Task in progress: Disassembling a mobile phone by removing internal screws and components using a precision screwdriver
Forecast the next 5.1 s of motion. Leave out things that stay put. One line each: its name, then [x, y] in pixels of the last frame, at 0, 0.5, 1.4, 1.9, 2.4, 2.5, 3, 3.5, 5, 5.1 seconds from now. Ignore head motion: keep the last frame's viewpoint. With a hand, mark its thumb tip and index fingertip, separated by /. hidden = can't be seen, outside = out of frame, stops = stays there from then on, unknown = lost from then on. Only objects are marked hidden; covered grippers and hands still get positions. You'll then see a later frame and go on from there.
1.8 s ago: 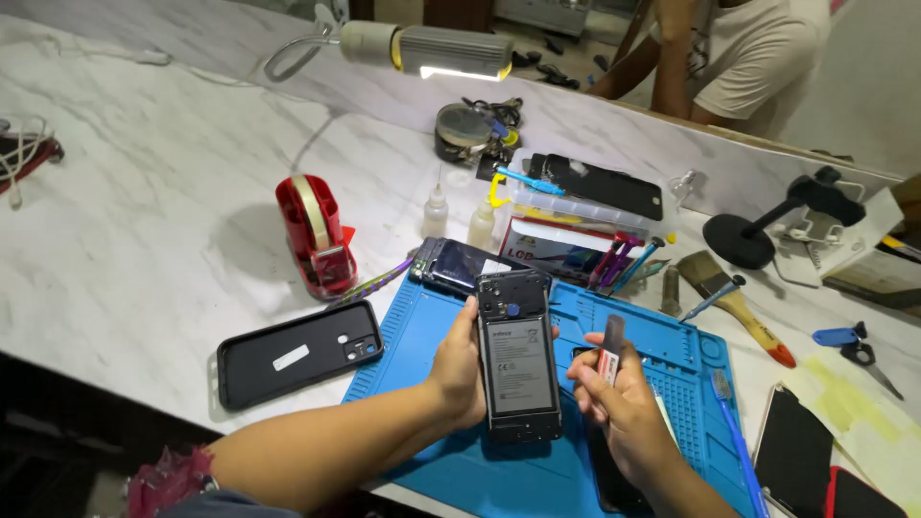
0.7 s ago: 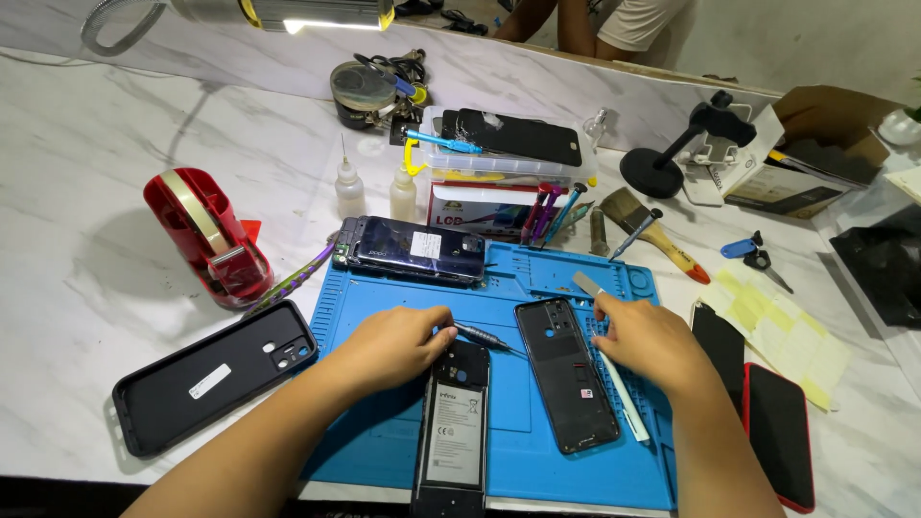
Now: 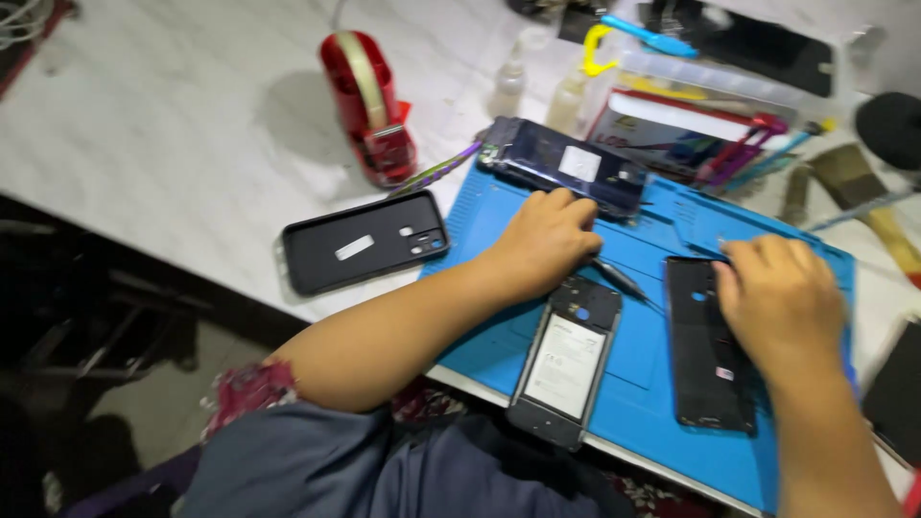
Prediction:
opened phone with exposed battery: [566, 363] [566, 363] [566, 363] [566, 363] [566, 363] [566, 363] [609, 361] [606, 364] stops
dark precision screwdriver: [616, 276] [618, 275] [654, 313] [741, 278] [723, 297] [722, 296] [710, 282] [677, 286] [665, 286] [669, 286]
white pen-shaped craft knife: [776, 294] [743, 258] [785, 283] stops
left hand: [591, 254]/[582, 252] [593, 275]/[588, 257] [657, 306]/[665, 305] [481, 438]/[578, 327] [492, 429]/[582, 318] [496, 433]/[588, 326] [570, 436]/[629, 324] [587, 353]/[666, 272] [602, 346]/[612, 279] [606, 339]/[613, 277]
right hand: [723, 267]/[730, 253] [749, 281]/[745, 263] [637, 313]/[637, 290] [719, 277]/[723, 264] [704, 287]/[708, 272] [699, 287]/[701, 270] [674, 302]/[748, 271] [657, 302]/[712, 275] [647, 297]/[684, 269] [656, 297]/[690, 263]

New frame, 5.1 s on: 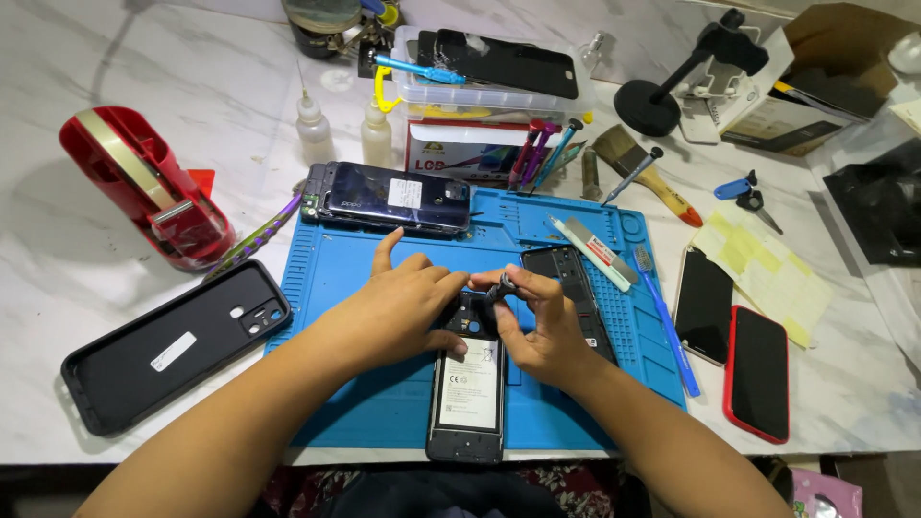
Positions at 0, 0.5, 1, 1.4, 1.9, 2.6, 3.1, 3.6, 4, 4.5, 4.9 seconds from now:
dark precision screwdriver: [498, 289] [501, 277] [496, 277] [494, 283] [501, 277] [528, 267] [515, 270] [523, 273] [502, 285] [510, 278] [507, 276]
left hand: [463, 356]/[454, 294] [474, 312]/[473, 288] [465, 298]/[470, 291] [466, 300]/[470, 294] [466, 302]/[470, 296] [470, 302]/[466, 299] [468, 289]/[470, 287] [473, 291]/[467, 292] [472, 286]/[467, 289] [472, 284]/[469, 285] [467, 290]/[470, 287]
right hand: [488, 305]/[501, 267] [498, 293]/[511, 256] [494, 293]/[506, 250] [484, 303]/[502, 253] [492, 297]/[513, 247] [516, 279]/[550, 237] [499, 286]/[532, 249] [497, 290]/[545, 255] [484, 303]/[507, 267] [494, 294]/[517, 262] [504, 287]/[520, 253]

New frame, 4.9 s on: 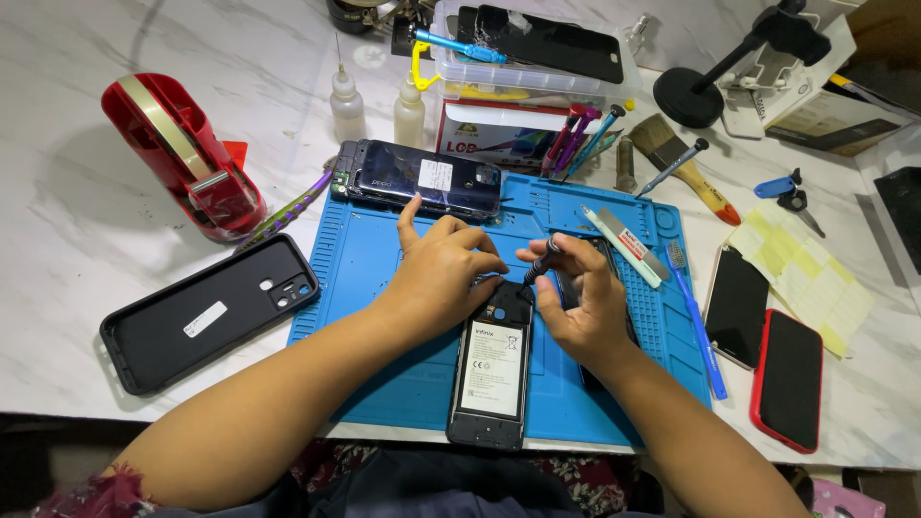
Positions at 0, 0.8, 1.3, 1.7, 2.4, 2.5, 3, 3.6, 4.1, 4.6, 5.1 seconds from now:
dark precision screwdriver: [540, 265] [545, 266] [545, 259] [544, 257] [542, 267] [541, 268] [559, 252] [553, 254] stops
left hand: [496, 277]/[500, 274] [495, 269]/[488, 277] [491, 283]/[490, 283] [499, 284]/[497, 282] [499, 293]/[500, 290] [500, 294]/[501, 290] [489, 282]/[488, 280] [490, 281]/[490, 281] [490, 282]/[490, 280] [490, 281]/[490, 280] [516, 291]/[509, 293]
right hand: [535, 275]/[555, 242] [544, 274]/[557, 241] [532, 273]/[560, 235] [531, 274]/[560, 228] [526, 283]/[570, 241] [525, 283]/[568, 242] [544, 265]/[579, 227] [536, 267]/[568, 228] [533, 275]/[554, 235] [549, 264]/[568, 223] [535, 268]/[556, 229]

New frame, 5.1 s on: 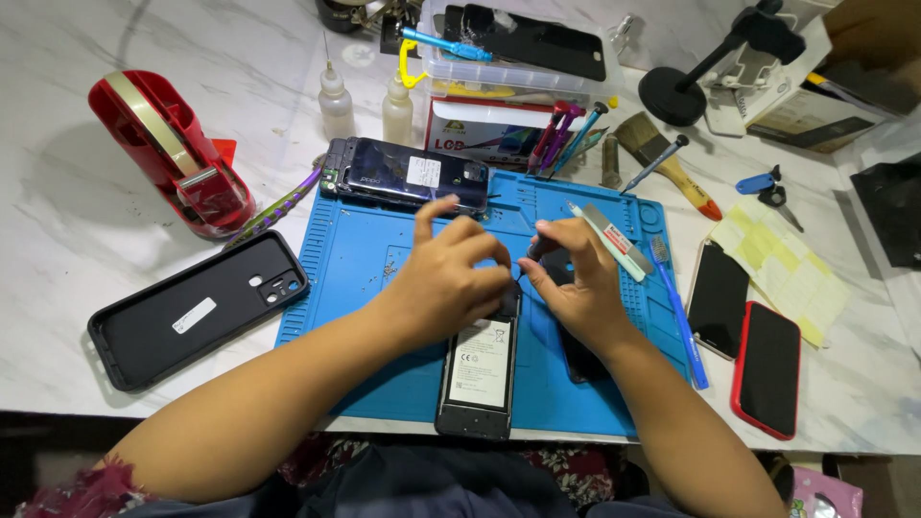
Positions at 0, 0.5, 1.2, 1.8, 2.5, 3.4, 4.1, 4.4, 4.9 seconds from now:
dark precision screwdriver: [535, 250] [547, 249] [535, 251] [538, 246] [549, 245] [540, 260] [527, 268] [531, 264] [537, 257]
left hand: [503, 284]/[496, 286] [606, 333]/[593, 343] [483, 218]/[486, 215] [496, 267]/[495, 258] [502, 283]/[501, 272] [491, 268]/[494, 263] stops
right hand: [522, 262]/[541, 223] [538, 263]/[554, 216] [520, 273]/[543, 217] [527, 263]/[548, 213] [532, 262]/[562, 215] [513, 278]/[543, 228] [514, 291]/[526, 233] [518, 280]/[535, 229] [529, 275]/[537, 226]

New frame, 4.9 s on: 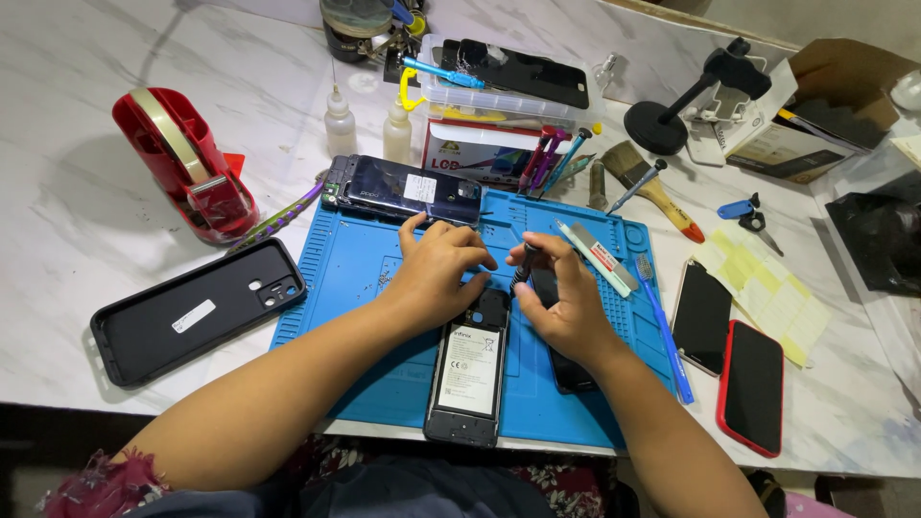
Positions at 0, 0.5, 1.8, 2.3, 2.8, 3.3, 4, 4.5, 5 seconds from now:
dark precision screwdriver: [524, 266] [524, 268] [523, 275] [516, 283] [504, 297] [521, 286] [514, 281] stops
left hand: [483, 278]/[486, 272] [482, 278]/[487, 272] [492, 287]/[483, 283] [492, 288]/[480, 285] [487, 285]/[479, 283] [484, 273]/[474, 273] [482, 273]/[477, 273] [487, 287]/[485, 283] [487, 297]/[478, 290]
right hand: [517, 283]/[525, 237] [523, 284]/[526, 240] [505, 297]/[532, 245] [499, 304]/[520, 250] [486, 320]/[493, 270] [518, 307]/[518, 261] [506, 298]/[516, 250] [502, 309]/[513, 248] [501, 309]/[515, 246]

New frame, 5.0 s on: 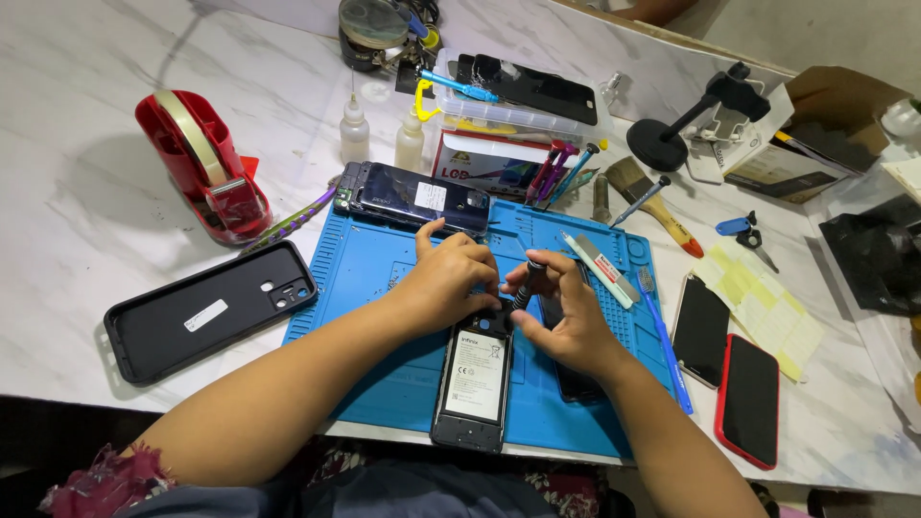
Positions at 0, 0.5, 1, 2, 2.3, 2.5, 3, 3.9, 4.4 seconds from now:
dark precision screwdriver: [525, 288] [539, 278] [555, 266] [537, 270] [542, 267] [544, 266] [547, 263] [546, 271] [530, 278]
left hand: [495, 304]/[487, 296] [503, 319]/[497, 311] [496, 307]/[492, 304] [493, 294]/[488, 290] [493, 297]/[490, 293] [492, 296]/[489, 293] [496, 299]/[492, 295] [502, 301]/[497, 296] [468, 241]/[465, 240]
right hand: [511, 316]/[526, 254] [530, 299]/[553, 239] [538, 284]/[575, 232] [520, 288]/[550, 242] [528, 284]/[556, 240] [523, 287]/[551, 238] [532, 278]/[563, 229] [523, 286]/[567, 242] [506, 295]/[556, 263]

